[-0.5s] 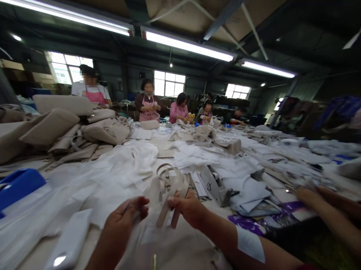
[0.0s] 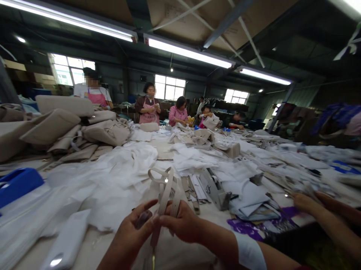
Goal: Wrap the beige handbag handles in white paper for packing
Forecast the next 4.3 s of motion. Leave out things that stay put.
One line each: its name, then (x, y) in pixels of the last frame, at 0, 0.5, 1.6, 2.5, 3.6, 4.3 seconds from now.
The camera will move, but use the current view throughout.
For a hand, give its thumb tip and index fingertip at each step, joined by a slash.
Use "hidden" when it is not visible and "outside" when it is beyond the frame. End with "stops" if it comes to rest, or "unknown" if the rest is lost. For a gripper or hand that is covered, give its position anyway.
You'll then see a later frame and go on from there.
beige handbag with strap handles: (175, 249) (170, 266) (170, 251) (170, 254) (171, 261) (172, 263)
white paper sleeve: (144, 221) (139, 232) (140, 246) (141, 247) (141, 237) (125, 259)
left hand: (161, 212)/(158, 201) (156, 213)/(160, 214) (151, 212)/(150, 220) (158, 215)/(156, 218) (145, 210)/(148, 211) (133, 227)/(143, 219)
right hand: (159, 219)/(156, 226) (159, 220)/(157, 234) (174, 187)/(169, 185) (171, 192)/(165, 192) (154, 203)/(151, 216) (154, 198)/(158, 205)

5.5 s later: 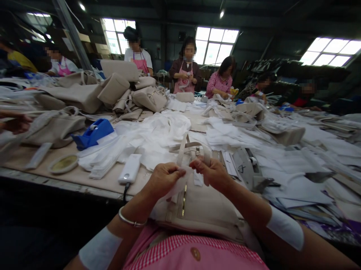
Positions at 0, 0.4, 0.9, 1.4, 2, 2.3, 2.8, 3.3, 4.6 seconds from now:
white paper sleeve: (177, 186) (179, 190) (178, 193) (179, 195) (178, 196) (178, 190) (176, 194) (175, 191) (180, 191)
left hand: (186, 171)/(185, 177) (191, 176)/(188, 181) (193, 177)/(191, 183) (193, 181)/(192, 184) (193, 182)/(193, 185) (192, 172)/(187, 182) (186, 179)/(187, 178) (178, 169)/(182, 173) (187, 170)/(187, 182)
right hand: (197, 159)/(193, 168) (217, 140)/(194, 147) (214, 138)/(188, 144) (212, 137)/(189, 143) (211, 138)/(188, 144) (197, 161)/(182, 151) (195, 141)/(190, 144) (184, 161)/(180, 158) (196, 159)/(183, 158)

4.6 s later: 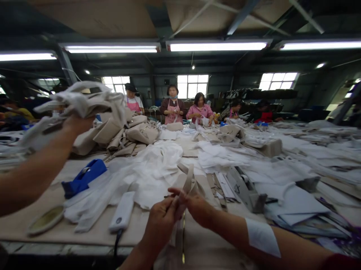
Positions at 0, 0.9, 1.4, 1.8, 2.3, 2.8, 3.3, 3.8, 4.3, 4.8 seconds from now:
white paper sleeve: (175, 225) (159, 231) (166, 221) (177, 201) (180, 193) (179, 210) (163, 230) (165, 227) (176, 215) (181, 208)
left hand: (179, 199)/(181, 213) (182, 183)/(183, 194) (179, 187)/(179, 187) (180, 209)/(174, 215) (179, 201)/(176, 211) (177, 200)/(177, 212) (170, 197)/(170, 188) (176, 201)/(176, 206) (178, 199)/(177, 206) (182, 197)/(182, 204)
right hand: (185, 186)/(174, 188) (182, 180)/(177, 178) (180, 175)/(182, 183) (183, 173)/(182, 179) (185, 177)/(178, 183) (182, 186)/(184, 203) (187, 178)/(182, 187) (189, 179)/(183, 187) (191, 179)/(189, 186) (193, 180)/(195, 192)

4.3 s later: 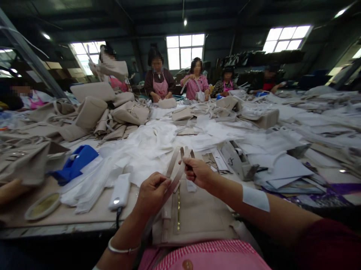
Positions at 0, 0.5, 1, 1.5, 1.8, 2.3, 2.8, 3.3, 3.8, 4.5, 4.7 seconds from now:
beige handbag with strap handles: (195, 212) (192, 211) (191, 216) (192, 213) (193, 214) (193, 213) (193, 213) (190, 213) (184, 221) (191, 217) (190, 214)
white paper sleeve: (168, 195) (173, 188) (169, 193) (172, 192) (171, 191) (171, 193) (169, 198) (160, 199) (156, 204) (166, 196) (164, 195)
left hand: (170, 180)/(169, 187) (173, 178)/(174, 184) (172, 176)/(173, 181) (173, 181)/(177, 173) (174, 174)/(177, 177) (178, 174)/(180, 176) (180, 170)/(181, 173) (173, 173)/(177, 173) (165, 195)/(168, 202) (175, 180)/(180, 185) (170, 184)/(171, 186)
right hand: (183, 159)/(181, 166) (185, 161)/(187, 172) (178, 167)/(180, 183) (183, 156)/(183, 163) (183, 157)/(180, 165) (184, 158)/(180, 162) (181, 164)/(179, 166) (180, 160)/(179, 159) (168, 163)/(167, 162) (173, 162)/(170, 160) (173, 164)/(171, 161)

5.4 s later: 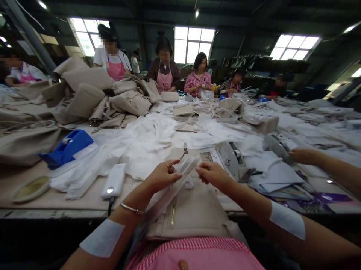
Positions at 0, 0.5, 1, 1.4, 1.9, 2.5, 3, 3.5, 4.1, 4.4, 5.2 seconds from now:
white paper sleeve: (171, 189) (171, 195) (171, 189) (168, 187) (168, 191) (172, 183) (174, 180) (171, 180) (163, 183) (167, 189) (167, 186)
left hand: (183, 175)/(182, 161) (182, 178)/(181, 163) (183, 163)/(185, 160) (179, 162)/(181, 165) (179, 165)/(180, 166) (181, 167)/(183, 167) (186, 167)/(183, 165) (182, 165)/(177, 160) (177, 172)/(172, 172) (194, 155)/(185, 161) (185, 163)/(187, 172)
right hand: (193, 170)/(196, 173) (189, 175)/(191, 177) (190, 170)/(190, 172) (192, 167)/(191, 169) (194, 169)/(194, 173) (197, 166)/(196, 169) (197, 167)/(196, 166) (195, 167)/(197, 167) (194, 160)/(196, 164) (173, 172)/(175, 172) (185, 154)/(185, 159)

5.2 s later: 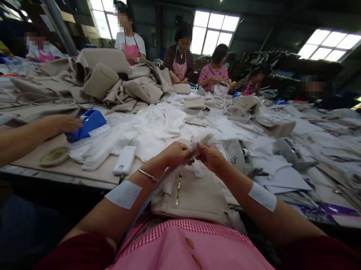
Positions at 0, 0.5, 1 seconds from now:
left hand: (195, 152)/(195, 160) (187, 152)/(187, 155) (192, 147)/(192, 150)

